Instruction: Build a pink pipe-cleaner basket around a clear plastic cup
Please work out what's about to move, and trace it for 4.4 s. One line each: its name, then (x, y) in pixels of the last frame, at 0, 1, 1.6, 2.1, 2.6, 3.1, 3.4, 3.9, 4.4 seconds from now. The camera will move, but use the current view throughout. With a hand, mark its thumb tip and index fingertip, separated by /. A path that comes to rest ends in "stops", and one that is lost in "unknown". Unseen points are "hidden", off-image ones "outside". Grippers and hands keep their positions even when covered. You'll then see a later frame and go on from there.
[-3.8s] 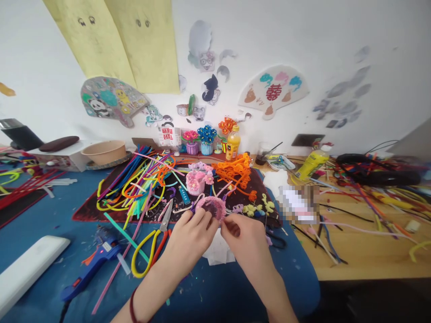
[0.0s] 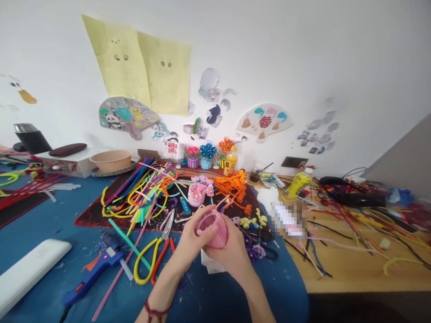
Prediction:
pink pipe-cleaner basket on clear cup: (212, 230) (206, 230) (214, 238) (217, 240) (225, 237) (227, 244) (229, 233) (215, 243) (218, 234)
left hand: (218, 226)/(215, 208) (209, 211)/(213, 205) (212, 212)/(219, 207) (210, 230)/(217, 220) (214, 235)/(219, 230) (212, 223)/(214, 230) (224, 250)/(214, 218) (217, 254)/(210, 216) (211, 236)/(212, 235)
right hand: (203, 247)/(212, 214) (216, 242)/(208, 221) (222, 229)/(216, 217) (225, 228)/(217, 213) (241, 216)/(221, 209) (229, 239)/(229, 224) (236, 220)/(223, 220) (228, 245)/(217, 217) (203, 248)/(217, 211)

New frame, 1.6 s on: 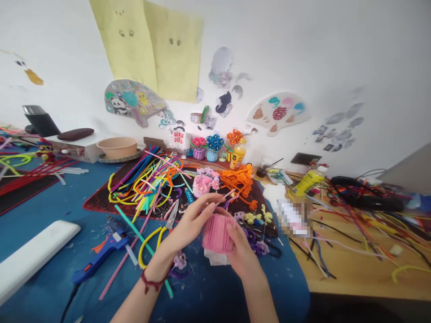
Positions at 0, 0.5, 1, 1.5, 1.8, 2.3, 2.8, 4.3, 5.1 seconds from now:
pink pipe-cleaner basket on clear cup: (219, 233) (221, 236) (230, 233) (232, 240) (234, 228) (220, 239) (224, 230) (209, 262) (247, 255)
left hand: (217, 207)/(225, 202) (215, 225)/(222, 215) (220, 231)/(225, 226) (218, 218)/(219, 225) (229, 247)/(220, 212) (222, 251)/(216, 211) (216, 232)/(218, 231) (213, 283)/(205, 269) (216, 269)/(224, 257)
right hand: (228, 224)/(221, 211) (231, 224)/(223, 208) (248, 213)/(227, 204) (235, 236)/(235, 220) (242, 217)/(229, 215) (235, 244)/(223, 212) (207, 243)/(223, 206) (198, 280)/(210, 241) (257, 256)/(248, 236)

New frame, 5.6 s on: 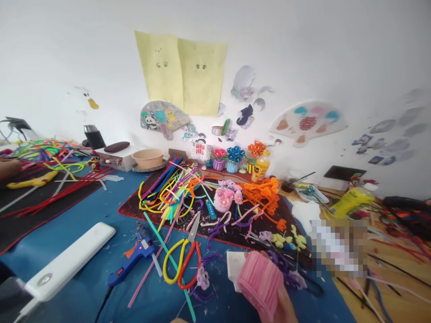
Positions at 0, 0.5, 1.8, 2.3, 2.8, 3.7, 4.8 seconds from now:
pink pipe-cleaner basket on clear cup: (260, 284) (251, 268) (254, 265) (249, 264) (243, 236) stops
right hand: (281, 285)/(263, 257) (269, 269)/(258, 247) (268, 266)/(257, 250) (263, 279)/(258, 245) (269, 264)/(263, 237) (263, 266)/(263, 252) (234, 229)/(244, 215)

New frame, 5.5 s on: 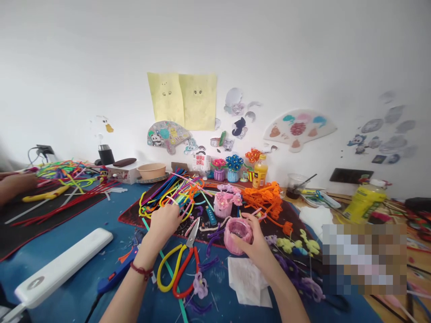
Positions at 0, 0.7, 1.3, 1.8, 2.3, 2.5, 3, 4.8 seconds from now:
pink pipe-cleaner basket on clear cup: (238, 236) (239, 235) (240, 235) (240, 235) (240, 235) (240, 235) (240, 234) (247, 248)
long pink pipe cleaner: hidden (178, 195) (228, 223) (248, 226) (245, 221) (245, 216) (243, 222) (271, 259)
left hand: (181, 221)/(177, 213) (183, 193)/(181, 195) (216, 193)/(216, 204) (223, 207)/(225, 207) (230, 217)/(227, 222) (233, 216)/(228, 217) (228, 219)/(228, 225) (249, 270)/(269, 282)
right hand: (234, 235)/(242, 215) (240, 249)/(242, 217) (254, 223)/(247, 213) (247, 229)/(251, 249) (250, 225)/(251, 235) (254, 223)/(252, 227) (251, 227)/(247, 228) (256, 235)/(255, 234)

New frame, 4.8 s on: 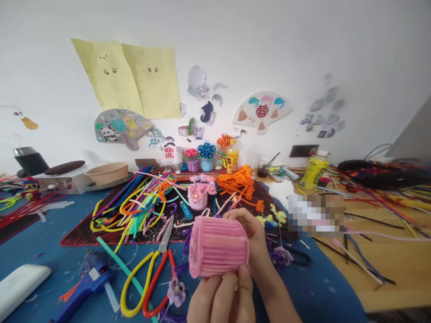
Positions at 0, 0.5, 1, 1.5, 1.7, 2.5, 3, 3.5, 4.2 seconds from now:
pink pipe-cleaner basket on clear cup: (218, 247) (207, 229) (207, 228) (219, 236) (218, 235) (221, 223) (220, 233) (224, 230) (224, 229)
long pink pipe cleaner: (246, 247) (227, 232) (230, 233) (236, 264) (212, 271) (201, 229) (219, 203) (231, 206) hidden
left hand: (225, 266)/(245, 275) (214, 246)/(218, 236) (210, 251)/(226, 229) (218, 248)/(221, 246) (216, 247)/(218, 249) (183, 241)/(184, 260) (200, 241)/(205, 242) (216, 220)/(224, 199) unknown
right hand: (228, 228)/(228, 226) (228, 219)/(228, 220) (223, 227)/(226, 219) (233, 223)/(234, 222) (233, 223)/(234, 222) (233, 217)/(235, 211) (226, 221)/(229, 209) (231, 219)/(228, 214) (234, 218)/(236, 208)

